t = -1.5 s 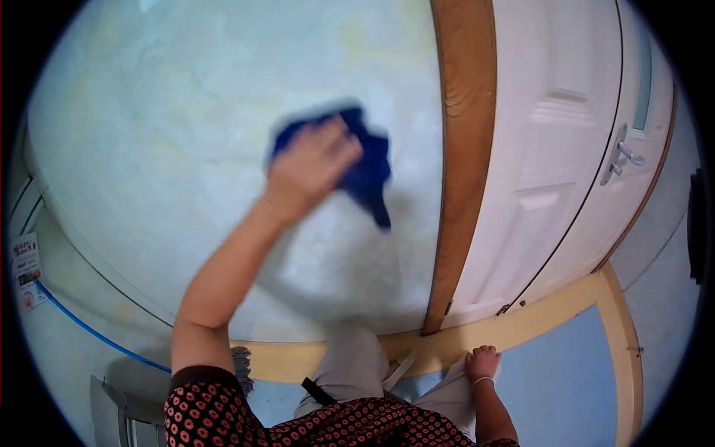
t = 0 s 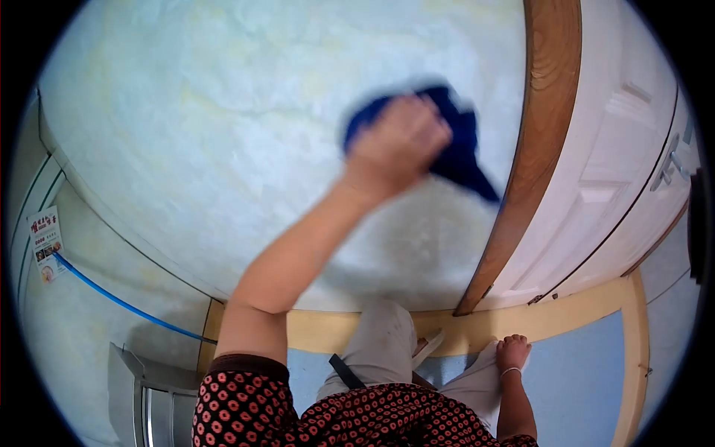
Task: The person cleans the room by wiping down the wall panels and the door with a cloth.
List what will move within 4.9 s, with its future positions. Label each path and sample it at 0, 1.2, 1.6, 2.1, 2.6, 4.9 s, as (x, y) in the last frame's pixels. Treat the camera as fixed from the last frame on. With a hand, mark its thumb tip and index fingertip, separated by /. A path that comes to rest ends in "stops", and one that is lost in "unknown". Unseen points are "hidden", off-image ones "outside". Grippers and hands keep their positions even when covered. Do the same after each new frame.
dark blue cloth: (422, 136) (385, 213) (283, 25) (463, 179) (203, 120) hidden
left hand: (424, 150)/(439, 125) (377, 221)/(397, 214) (296, 40)/(272, 3) (464, 189)/(478, 176) (212, 130)/(190, 114) unknown

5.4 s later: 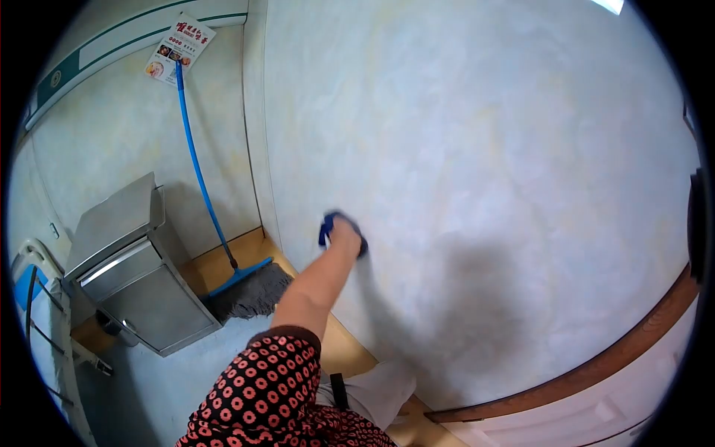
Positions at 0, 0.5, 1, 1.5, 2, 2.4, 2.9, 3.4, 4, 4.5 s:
dark blue cloth: hidden hidden (417, 306) (337, 221) (425, 248) (428, 326) (419, 266) (457, 355) (519, 277) (484, 384)

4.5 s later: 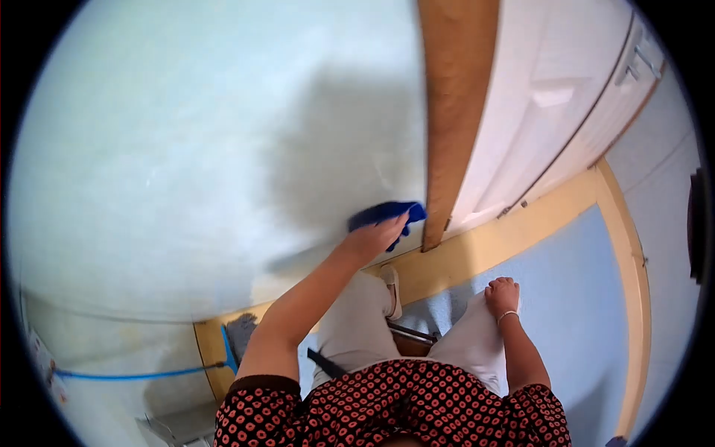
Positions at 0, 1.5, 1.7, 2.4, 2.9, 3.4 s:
right hand: (489, 288)/(491, 287) (554, 381)/(552, 381) (563, 370)/(562, 369) (576, 364)/(577, 365) (619, 325)/(618, 322) (609, 327)/(610, 328)

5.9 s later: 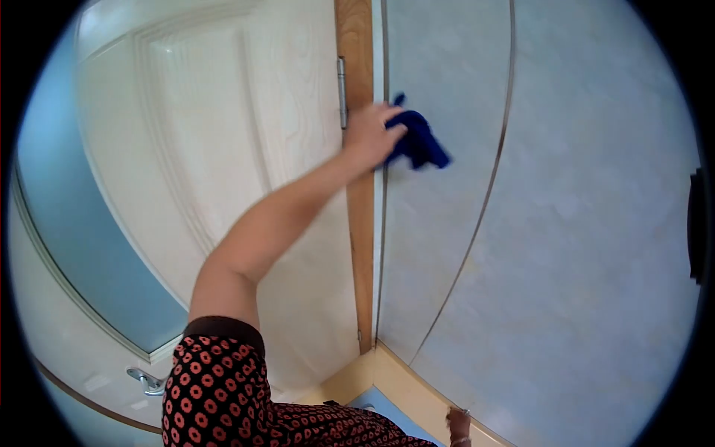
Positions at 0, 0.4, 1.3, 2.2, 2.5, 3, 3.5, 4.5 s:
dark blue cloth: (411, 139) (494, 233) (499, 198) (492, 75) (450, 241) (524, 41) (461, 112) (421, 66)
left hand: (397, 126)/(398, 111) (490, 208)/(497, 212) (438, 232)/(453, 218) (314, 266)/(318, 262) (314, 265)/(317, 264) (313, 270)/(318, 267) (320, 279)/(324, 275) (296, 274)/(298, 269)
right hand: (447, 414)/(448, 416) (489, 314)/(491, 299) (483, 219)/(483, 187) (492, 89)/(483, 62) (440, 245)/(441, 231) (525, 51)/(517, 23) (468, 126)/(450, 107) (411, 82)/(403, 64)

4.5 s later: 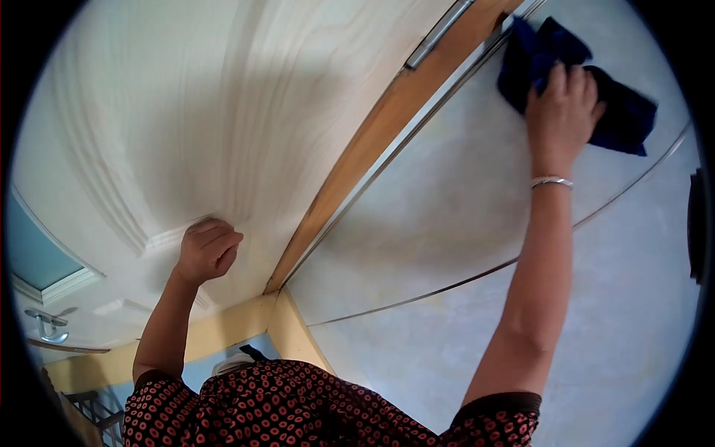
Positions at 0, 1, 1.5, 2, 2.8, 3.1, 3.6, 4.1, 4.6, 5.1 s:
dark blue cloth: (570, 87) (393, 315) (664, 331) (438, 357) (638, 399) (630, 382) (476, 390) (423, 413) hidden (586, 348)
left hand: (231, 242)/(236, 239) (232, 240)/(241, 237) (263, 303)/(262, 302) (220, 379)/(219, 372) (244, 399)/(243, 393) (212, 426)/(210, 422) (212, 429)/(211, 423) outside (271, 426)/(269, 421) (245, 441)/(240, 437)
right hand: (540, 86)/(551, 63) (387, 317)/(386, 305) unknown

